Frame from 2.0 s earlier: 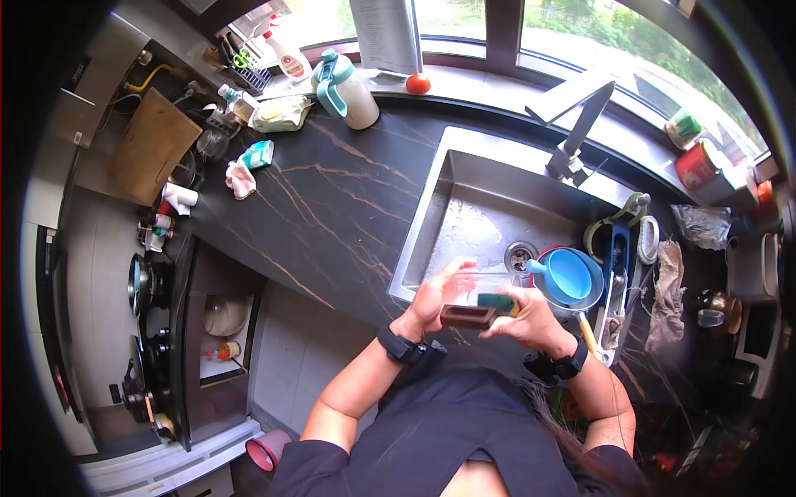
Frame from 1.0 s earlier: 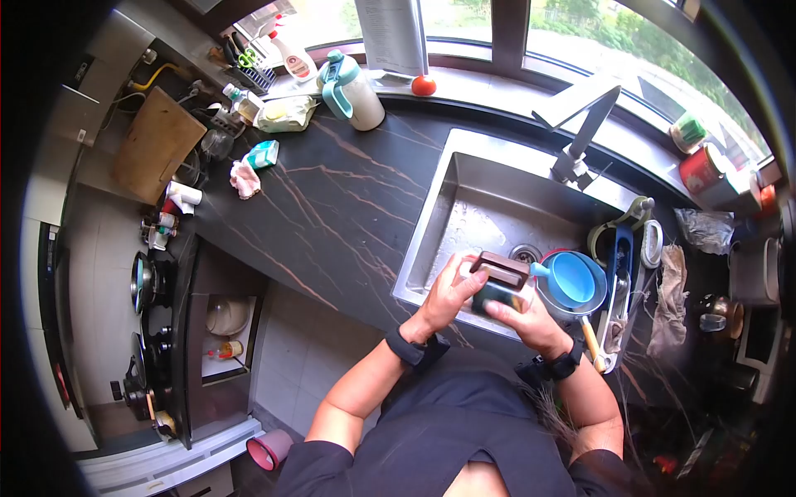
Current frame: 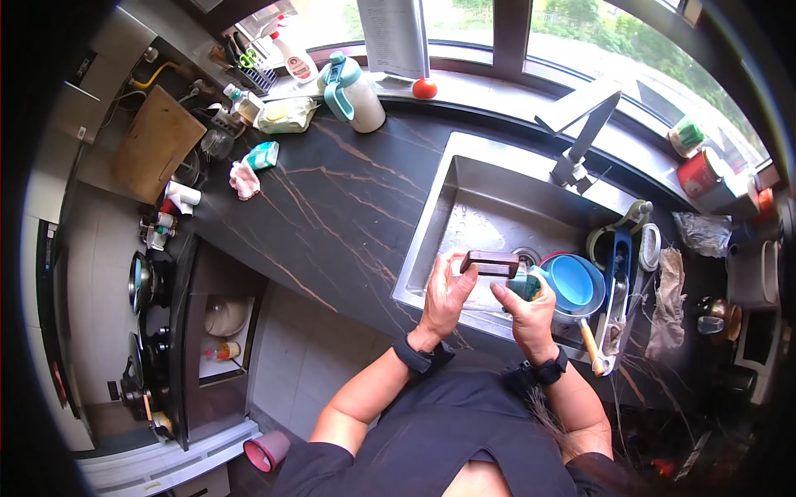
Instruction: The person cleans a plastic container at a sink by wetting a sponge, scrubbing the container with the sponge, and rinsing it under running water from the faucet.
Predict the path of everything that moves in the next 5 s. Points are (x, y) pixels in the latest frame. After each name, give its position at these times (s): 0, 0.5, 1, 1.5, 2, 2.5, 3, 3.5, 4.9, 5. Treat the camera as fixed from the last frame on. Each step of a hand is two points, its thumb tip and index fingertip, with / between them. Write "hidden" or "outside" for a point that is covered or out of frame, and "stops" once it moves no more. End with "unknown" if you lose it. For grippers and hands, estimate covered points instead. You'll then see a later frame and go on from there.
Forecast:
clear mug with brown handle: (489, 281) (490, 288) (503, 292) (500, 298) (491, 290) (491, 299) (493, 286) (495, 289) (490, 280) (489, 283)
yellow and green sponge: (524, 285) (498, 310) (492, 311) (486, 314) (511, 303) (505, 314) (506, 295) stops
left hand: (476, 271)/(470, 255) (471, 269)/(479, 276) (483, 279)/(486, 262) (478, 274)/(489, 270) (475, 284)/(477, 266) (463, 270)/(475, 267) (476, 268)/(476, 256) (492, 279)/(490, 272) (479, 286)/(457, 239) (483, 303)/(463, 241)
right hand: (497, 293)/(504, 276) (481, 323)/(481, 305) (496, 324)/(478, 285) (482, 340)/(468, 297) (526, 281)/(500, 279) (487, 317)/(486, 303) (489, 304)/(487, 282) (491, 319)/(480, 288) (505, 292)/(500, 290) (513, 284)/(512, 273)

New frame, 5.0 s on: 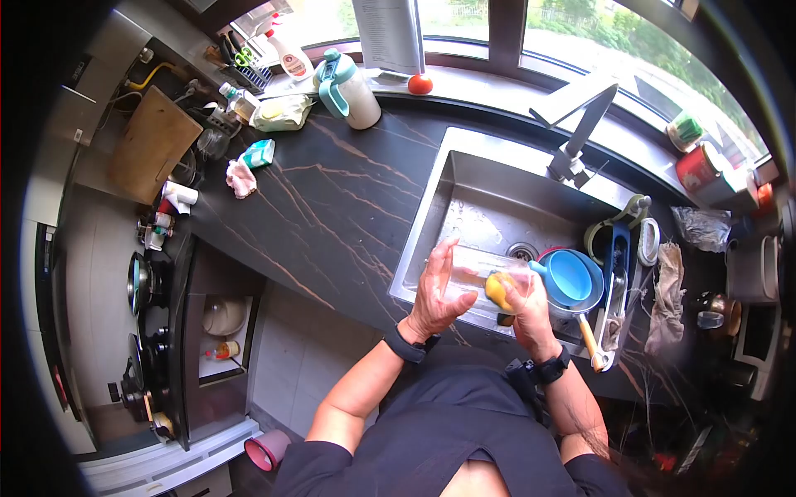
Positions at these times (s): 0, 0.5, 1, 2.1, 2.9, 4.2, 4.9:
clear mug with brown handle: (485, 278) (495, 292) (483, 281) (474, 311) (477, 305) (464, 342) (473, 260)
yellow and green sponge: (500, 291) (529, 283) (508, 268) (493, 296) (501, 293) (484, 318) (537, 288)
left hand: (479, 298)/(458, 236) (480, 282)/(472, 259) (463, 255)/(465, 256) (471, 260)/(469, 286) (470, 258)/(468, 274) (479, 304)/(490, 321) (443, 260)/(450, 257)
right hand: (509, 279)/(509, 268) (516, 278)/(522, 274) (511, 268)/(517, 268) (499, 291)/(502, 286) (502, 290)/(505, 287) (491, 305)/(497, 299) (550, 273)/(531, 242)

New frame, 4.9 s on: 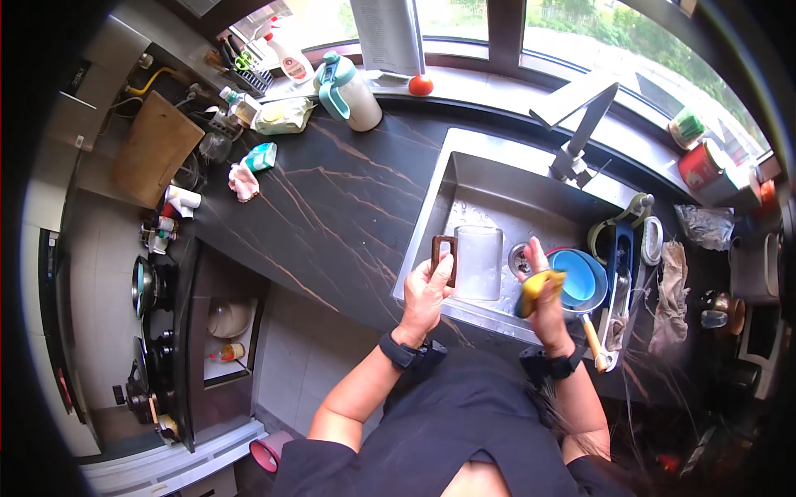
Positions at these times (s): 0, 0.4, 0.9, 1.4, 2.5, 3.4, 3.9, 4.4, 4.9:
clear mug with brown handle: (475, 262) (487, 277) (485, 278) (491, 287) (485, 292) (478, 294) (472, 288) (471, 284) (482, 283)
yellow and green sponge: (540, 290) (507, 248) (501, 261) (507, 269) (503, 273) (486, 289) (483, 305) (491, 296) (511, 271)
left hand: (445, 262)/(453, 259) (480, 277)/(474, 266) (477, 275)/(472, 261) (480, 282)/(469, 264) (451, 266)/(460, 281) (468, 274)/(461, 265) (444, 264)/(449, 275) (439, 261)/(454, 271) (451, 266)/(450, 279)
right hand: (552, 275)/(534, 244) (503, 237)/(496, 245) (495, 256)/(496, 248) (498, 262)/(494, 266) (495, 270)/(504, 249) (487, 269)/(493, 257) (494, 276)/(498, 253) (505, 260)/(502, 237) (513, 249)/(486, 249)

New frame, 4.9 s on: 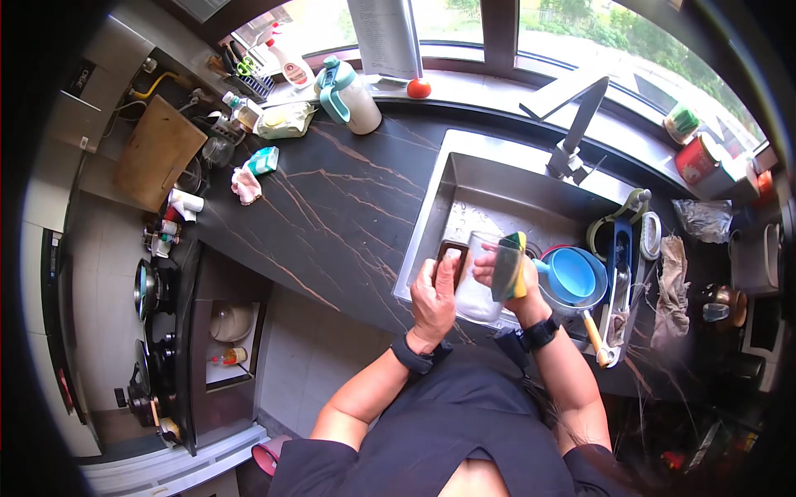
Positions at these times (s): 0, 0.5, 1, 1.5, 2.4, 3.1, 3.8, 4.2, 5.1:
clear mug with brown handle: (480, 276) (487, 270) (476, 257) (488, 257) (469, 284) (469, 285) (481, 296) (484, 319) (493, 338)
yellow and green sponge: (510, 266) (502, 271) (485, 257) (488, 257) (487, 251) (493, 251) (505, 267) (516, 303) (520, 325)
left hand: (449, 259)/(449, 273) (454, 255)/(455, 259) (442, 245)/(443, 245) (448, 247)/(450, 244) (464, 295)/(482, 287) (479, 303)/(489, 294) (488, 309)/(498, 305) (487, 318)/(500, 329) (259, 422)/(127, 367)
right hand: (510, 244)/(484, 245) (512, 252)/(494, 251) (513, 250)/(481, 237) (531, 253)/(484, 247) (495, 269)/(485, 247) (504, 268)/(495, 245) (515, 275)/(507, 254) (510, 304)/(507, 294) (512, 328)/(520, 320)

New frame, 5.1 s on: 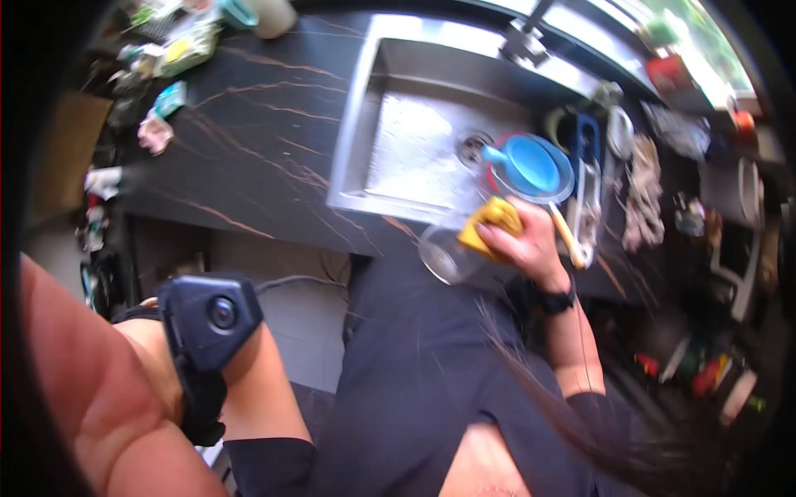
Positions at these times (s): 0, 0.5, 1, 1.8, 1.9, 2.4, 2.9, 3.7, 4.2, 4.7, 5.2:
clear mug with brown handle: (458, 246) (458, 244) (463, 210) (435, 200) (428, 200) (438, 164) (433, 163) (430, 213) (428, 211) (431, 213) (432, 217)
yellow and green sponge: (490, 227) (490, 221) (507, 187) (480, 187) (472, 205) (486, 187) (471, 193) (475, 194) (475, 195) (482, 195) (485, 212)
right hand: (481, 232)/(488, 222) (484, 221)/(484, 208) (500, 171)/(490, 170) (486, 162)/(469, 168) (467, 192)/(459, 185) (502, 165)/(479, 163) (461, 197)/(484, 151) (467, 170)/(454, 170) (464, 182)/(453, 167) (472, 177)/(456, 161) (475, 193)/(457, 171)

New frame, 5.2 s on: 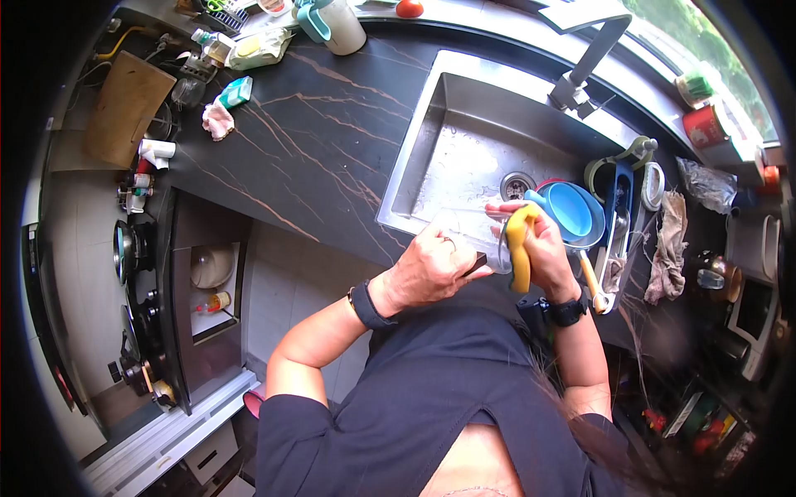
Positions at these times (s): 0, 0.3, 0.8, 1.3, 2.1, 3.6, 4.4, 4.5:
clear mug with brown handle: (473, 242) (463, 236) (464, 233) (470, 231) (487, 214) (482, 217) (494, 201) (500, 212)
yellow and green sponge: (520, 245) (503, 251) (517, 238) (516, 234) (521, 224) (519, 214) (517, 189) (518, 181)
left hand: (483, 273)/(462, 265) (485, 271)/(462, 264) (478, 264)/(453, 255) (485, 258)/(453, 257) (480, 197)/(466, 213) (441, 184)/(448, 218) (470, 194)/(459, 212) (474, 196)/(462, 216)
right hand: (513, 226)/(500, 206) (499, 223)/(490, 207) (517, 209)/(506, 195) (512, 209)/(503, 186) (531, 194)/(528, 169) (514, 185)/(510, 174) (536, 192)/(506, 168) (560, 181)/(510, 162)

